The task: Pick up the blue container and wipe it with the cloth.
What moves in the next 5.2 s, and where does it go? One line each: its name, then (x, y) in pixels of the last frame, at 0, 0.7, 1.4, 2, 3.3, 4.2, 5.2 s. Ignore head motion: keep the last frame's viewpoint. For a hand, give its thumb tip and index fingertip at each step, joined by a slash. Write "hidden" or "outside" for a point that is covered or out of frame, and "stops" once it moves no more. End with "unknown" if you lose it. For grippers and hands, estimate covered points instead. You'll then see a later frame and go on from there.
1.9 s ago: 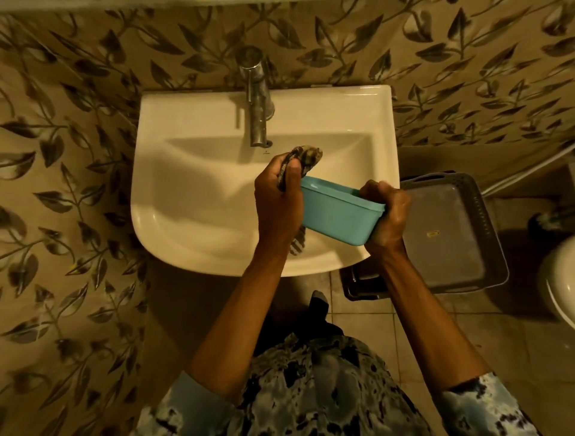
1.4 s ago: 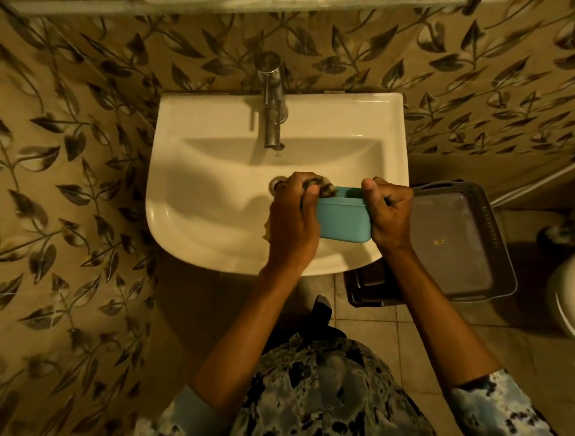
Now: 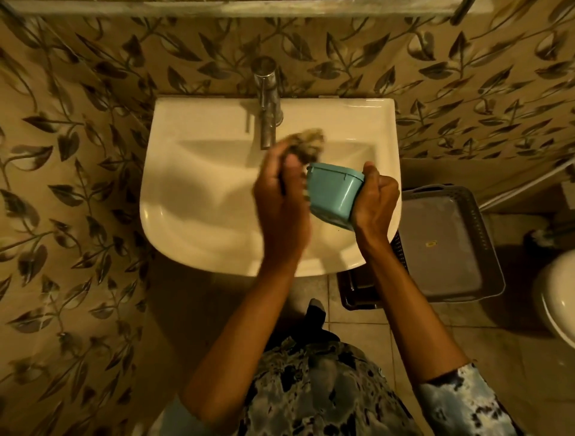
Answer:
blue plastic container: (334, 194) (346, 211) (326, 227) (335, 200) (352, 232) (342, 225) (335, 215)
checkered cloth: (305, 151) (345, 177) (276, 196) (294, 112) (345, 191) (369, 170) (340, 160)
left hand: (292, 159)/(301, 143) (331, 180)/(332, 164) (255, 160)/(270, 158) (300, 124)/(291, 93) (353, 206)/(362, 176) (350, 166)/(355, 158) (329, 164)/(325, 152)
right hand: (369, 162)/(356, 190) (368, 181)/(353, 201) (366, 183)/(322, 201) (362, 172)/(335, 171) (355, 215)/(344, 211) (358, 191)/(338, 187) (339, 177)/(328, 176)

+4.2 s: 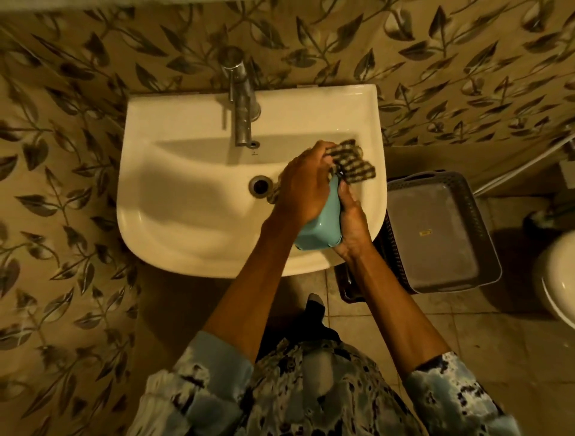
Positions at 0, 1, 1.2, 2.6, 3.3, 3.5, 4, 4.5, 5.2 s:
blue plastic container: (323, 220) (313, 211) (303, 191) (322, 202) (294, 210) (308, 214) (335, 231) (324, 212) (315, 203)
checkered cloth: (346, 162) (315, 153) (280, 178) (261, 226) (275, 258) (336, 238) (330, 238) (341, 243) (331, 265)
left hand: (325, 159)/(331, 149) (302, 158)/(298, 145) (279, 152)/(296, 165) (318, 211)/(314, 203) (339, 205)/(336, 214) (331, 241)/(339, 240) (326, 240)/(324, 206) (348, 243)/(358, 238) (336, 230)/(346, 223)
right hand: (337, 184)/(318, 181) (315, 170)/(304, 171) (289, 199)/(291, 201) (348, 187)/(339, 181) (344, 207)/(328, 198) (350, 200)/(333, 202) (357, 207)/(346, 200) (359, 196)/(346, 188) (352, 219)/(343, 214)

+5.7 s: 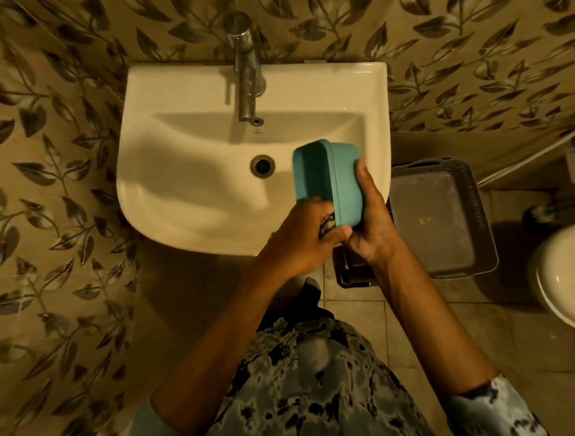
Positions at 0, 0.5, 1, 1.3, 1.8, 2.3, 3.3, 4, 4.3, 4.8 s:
blue plastic container: (329, 183) (324, 181) (330, 184) (332, 195) (336, 189) (348, 208) (340, 225) (334, 214) (328, 193) (358, 168)
checkered cloth: (327, 225) (264, 237) (309, 219) (314, 259) (319, 226) (324, 239) (239, 210) (325, 217) (343, 217) (254, 184)
left hand: (350, 223)/(347, 206) (316, 240)/(334, 208) (306, 186)/(327, 173) (324, 242)/(354, 224) (298, 194)/(322, 182) (330, 214)/(348, 194) (287, 219)/(308, 191) (295, 233)/(304, 202) (332, 256)/(347, 221) (236, 185)/(252, 154)
right hand: (352, 166)/(321, 173) (354, 161)/(319, 162) (338, 190)/(320, 181) (353, 189)/(329, 184) (345, 200)/(330, 187) (365, 203)/(342, 195) (354, 196)/(333, 209) (347, 190)/(329, 202) (347, 175)/(326, 188) (378, 153)/(356, 155)

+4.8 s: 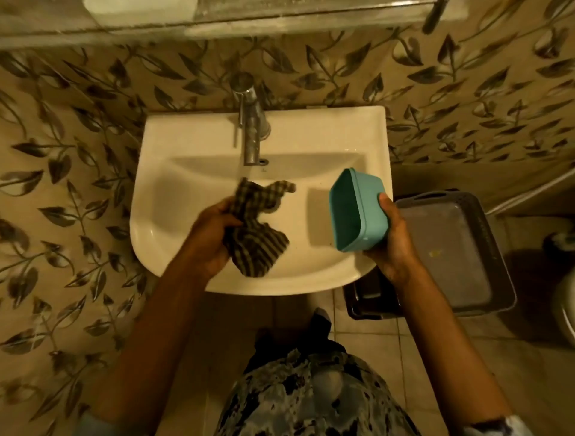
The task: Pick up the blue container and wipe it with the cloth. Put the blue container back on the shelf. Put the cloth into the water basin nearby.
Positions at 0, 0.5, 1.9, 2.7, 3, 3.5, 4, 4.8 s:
blue plastic container: (358, 210) (336, 223) (268, 82) outside outside stops
checkered cloth: (257, 227) (202, 109) hidden (192, 118) (192, 118) (192, 118) (192, 118) (177, 179)
left hand: (239, 230)/(255, 199) (186, 100)/(182, 89) (215, 106)/(172, 31) outside outside (208, 4)/outside (223, 162)/(209, 136) (188, 129)/(193, 122)
right hand: (377, 197)/(357, 197) (358, 206)/(336, 207) (295, 95)/(319, 54) outside outside outside (306, 165)/(310, 147) (235, 188)/(247, 155)

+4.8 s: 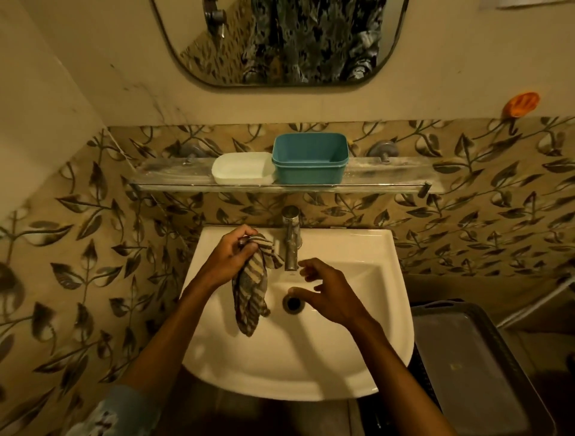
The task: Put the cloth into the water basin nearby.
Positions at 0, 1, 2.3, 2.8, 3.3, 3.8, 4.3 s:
checkered cloth: (253, 280) (292, 322) (548, 288) (534, 305) (500, 300) (510, 321) (467, 366)
left hand: (256, 243)/(262, 239) (231, 240)/(294, 254) (522, 231)/(541, 254) (485, 270)/(485, 278) (469, 274)/(464, 276) (478, 321)/(472, 321) (454, 427)/(454, 426)
right hand: (289, 289)/(297, 264) (364, 301)/(356, 313) outside (554, 301)/(551, 299) (528, 288)/(521, 286) (531, 334)/(516, 329) (498, 417)/(507, 421)

